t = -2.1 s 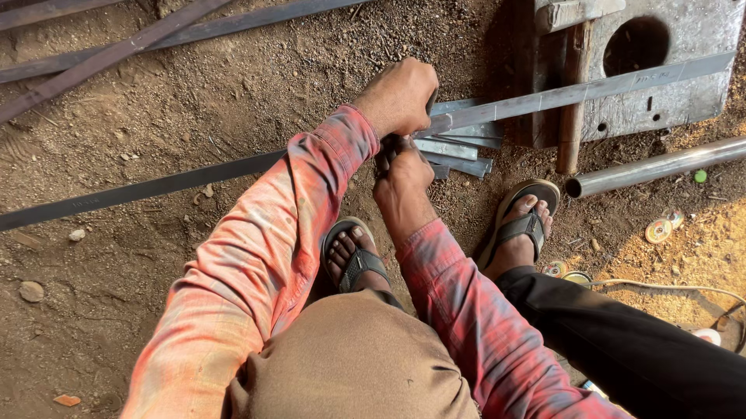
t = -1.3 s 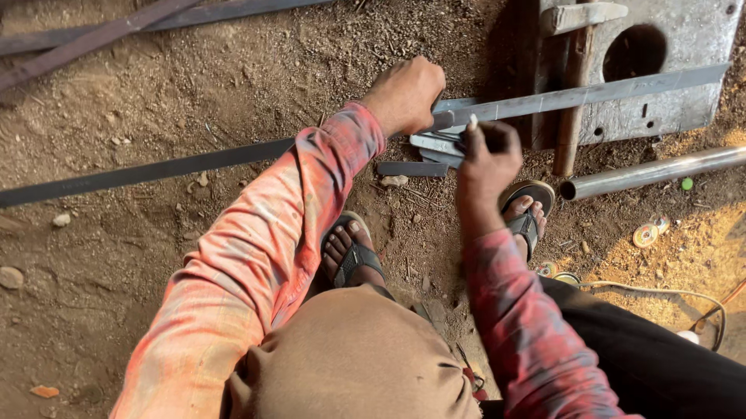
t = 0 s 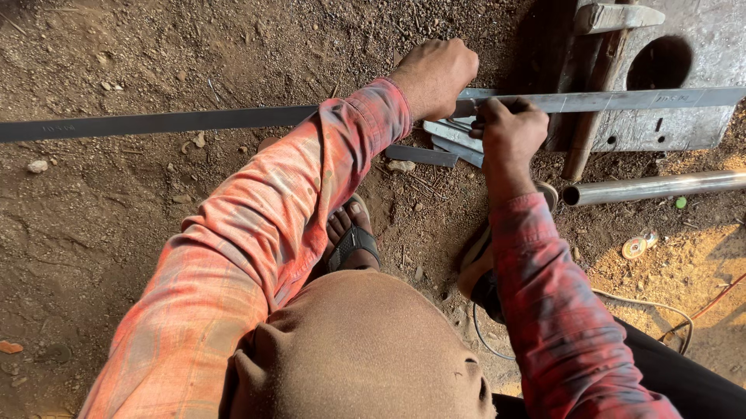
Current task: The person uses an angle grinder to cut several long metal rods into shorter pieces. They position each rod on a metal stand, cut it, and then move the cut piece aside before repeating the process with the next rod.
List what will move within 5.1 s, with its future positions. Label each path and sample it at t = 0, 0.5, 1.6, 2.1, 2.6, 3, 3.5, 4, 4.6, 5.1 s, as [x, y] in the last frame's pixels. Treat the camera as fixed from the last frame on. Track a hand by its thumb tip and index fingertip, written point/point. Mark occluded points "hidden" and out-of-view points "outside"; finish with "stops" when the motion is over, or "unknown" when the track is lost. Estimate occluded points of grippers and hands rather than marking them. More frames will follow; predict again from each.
long flat steel bar with chalk marks: [464, 108] [464, 109] [459, 110] [463, 109] [465, 113] [463, 106] [458, 104] [464, 112] [399, 111] [398, 124]
short rounded metal template strip: hidden hidden hidden hidden hidden hidden hidden hidden [460, 112] [408, 194]
small white chalk piece: hidden hidden [476, 118] [447, 145] [467, 133] [495, 143] [473, 136] [449, 131] hidden hidden
left hand: [438, 92]/[443, 81] [439, 94]/[441, 85] [436, 96]/[440, 82] [438, 96]/[442, 85] [441, 108]/[444, 94] [442, 103]/[444, 92] [446, 91]/[450, 82] [440, 98]/[444, 90] [441, 126]/[443, 112] [407, 198]/[403, 196]
right hand: [490, 100]/[488, 102] [486, 91]/[486, 88] [485, 118]/[486, 119] [454, 145]/[452, 147] [479, 135]/[463, 130] [492, 135]/[498, 119] [464, 132]/[466, 121] [447, 133]/[456, 118] [459, 126]/[459, 131] [463, 163]/[466, 133]

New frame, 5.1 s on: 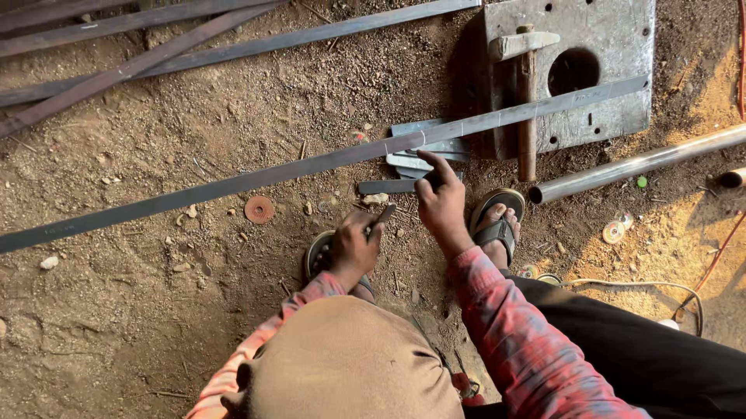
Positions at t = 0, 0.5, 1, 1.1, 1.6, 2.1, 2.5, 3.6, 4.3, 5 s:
short rounded metal template strip: [381, 219] [400, 177] [380, 240] [378, 240] [375, 244] [376, 241] [376, 242] [383, 241] [252, 232] [200, 353]
left hand: [381, 222]/[377, 221] [400, 191]/[392, 184] [369, 251]/[368, 241] [372, 250]/[370, 239] [371, 252]/[370, 242] [371, 251]/[370, 247] [373, 253]/[371, 246] [372, 251]/[370, 248] [258, 242]/[260, 242] [226, 338]/[256, 333]
right hand: [423, 182]/[419, 155] [427, 188]/[427, 150] [446, 180]/[455, 135] [442, 180]/[454, 137] [443, 179]/[464, 136] [404, 196]/[421, 144] [439, 180]/[470, 136] [557, 132]/[562, 107] [311, 243]/[301, 232] [248, 383]/[243, 362]

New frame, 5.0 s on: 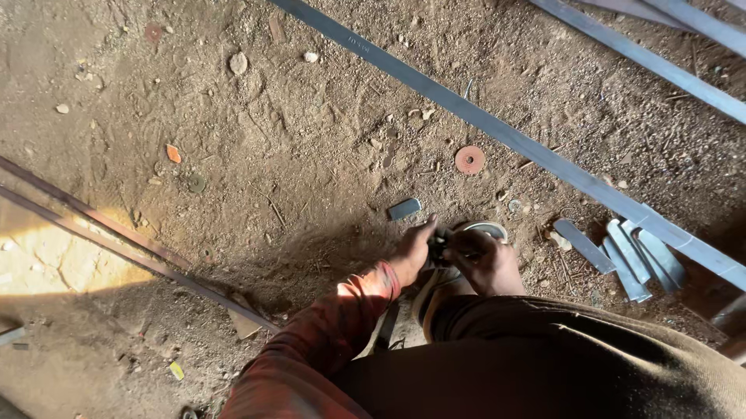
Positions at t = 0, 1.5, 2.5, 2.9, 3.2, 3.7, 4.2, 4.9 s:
long flat steel bar with chalk marks: [571, 173] hidden hidden [642, 192] [628, 177] [599, 128] [707, 162] outside
left hand: [436, 215]/[447, 234] [667, 298]/outside [678, 229]/[688, 197] [631, 201]/[669, 164] [629, 149]/[631, 142] [602, 119]/[612, 100] outside outside
right hand: [452, 250]/[458, 235] outside outside outside outside outside outside outside

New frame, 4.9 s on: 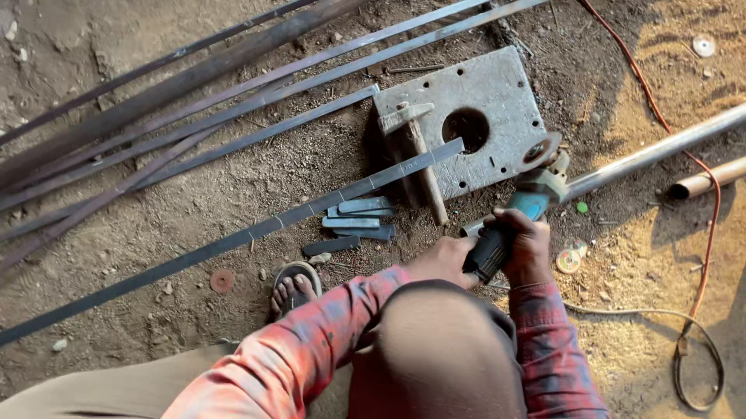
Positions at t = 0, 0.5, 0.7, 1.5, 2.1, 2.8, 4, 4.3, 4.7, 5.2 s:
long flat steel bar with chalk marks: [233, 241] [231, 228] [240, 232] [272, 221] stops
teal angle grinder: [521, 212] [524, 165] [554, 154] [545, 129] [543, 124] [539, 124] [551, 129] [546, 120] [534, 129] [533, 133]
left hand: [478, 279]/[475, 255] [381, 202]/[363, 173] [350, 198]/[337, 174] [341, 196]/[339, 194] [341, 195]/[340, 196] stops
right hand: [502, 209]/[504, 208] [510, 187]/[520, 155] [544, 180]/[543, 136] [548, 153]/[538, 129] [549, 151]/[540, 129] [547, 150]/[537, 125] [563, 153]/[559, 135] [554, 146]/[547, 125] [535, 155]/[525, 137] [536, 159]/[534, 139]

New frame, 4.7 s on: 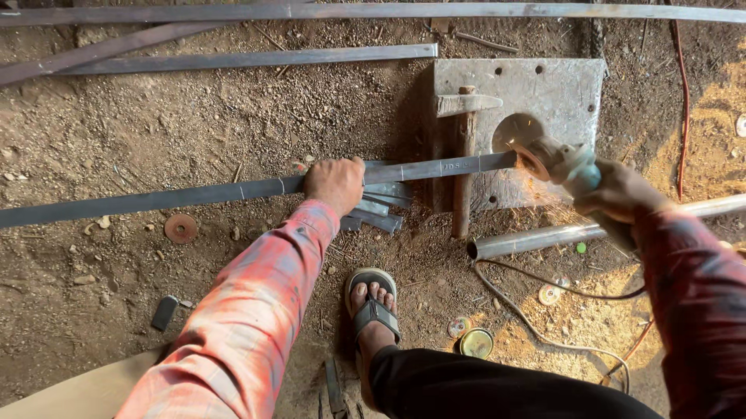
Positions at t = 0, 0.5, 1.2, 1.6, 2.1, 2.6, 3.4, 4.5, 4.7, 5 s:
teal angle grinder: [585, 179] [577, 179] [570, 182] [562, 209] [577, 156] [568, 151] [563, 197] [570, 147] [576, 153] [566, 201]
right hand: [576, 209]/[568, 181] [570, 210]/[571, 183] [562, 212]/[591, 190] [542, 229]/[558, 213] [578, 194]/[574, 175] [575, 184]/[582, 158] [545, 223]/[576, 206] [590, 179]/[580, 161] [590, 184]/[595, 162] [553, 225]/[559, 209]

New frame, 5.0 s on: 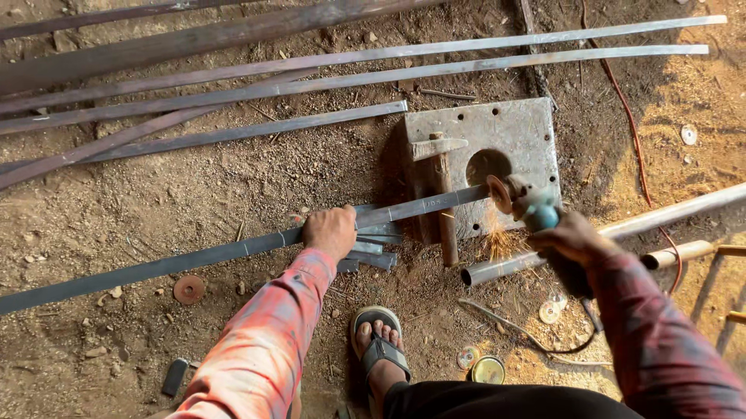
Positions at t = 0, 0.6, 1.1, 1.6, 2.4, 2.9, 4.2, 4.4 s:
long flat steel bar with chalk marks: [260, 244] [254, 243] [263, 251] [265, 254] [271, 255] [272, 253] [300, 237] [304, 229]
teal angle grinder: [542, 219] [558, 232] [566, 220] [541, 230] [555, 227] [559, 220] [571, 237] [569, 235]
left hand: [344, 221]/[341, 220] [368, 225]/[351, 221] [347, 226]/[347, 220] [351, 231]/[350, 225] [353, 230]/[352, 224] [355, 232]/[356, 222] [349, 229]/[345, 225] [349, 225]/[345, 218]
right hand: [534, 242]/[538, 227] [545, 252]/[546, 243] [557, 243]/[557, 221] [537, 252]/[560, 232] [548, 250]/[574, 218] [558, 241]/[577, 215] [555, 260]/[574, 224] [552, 259]/[566, 227]

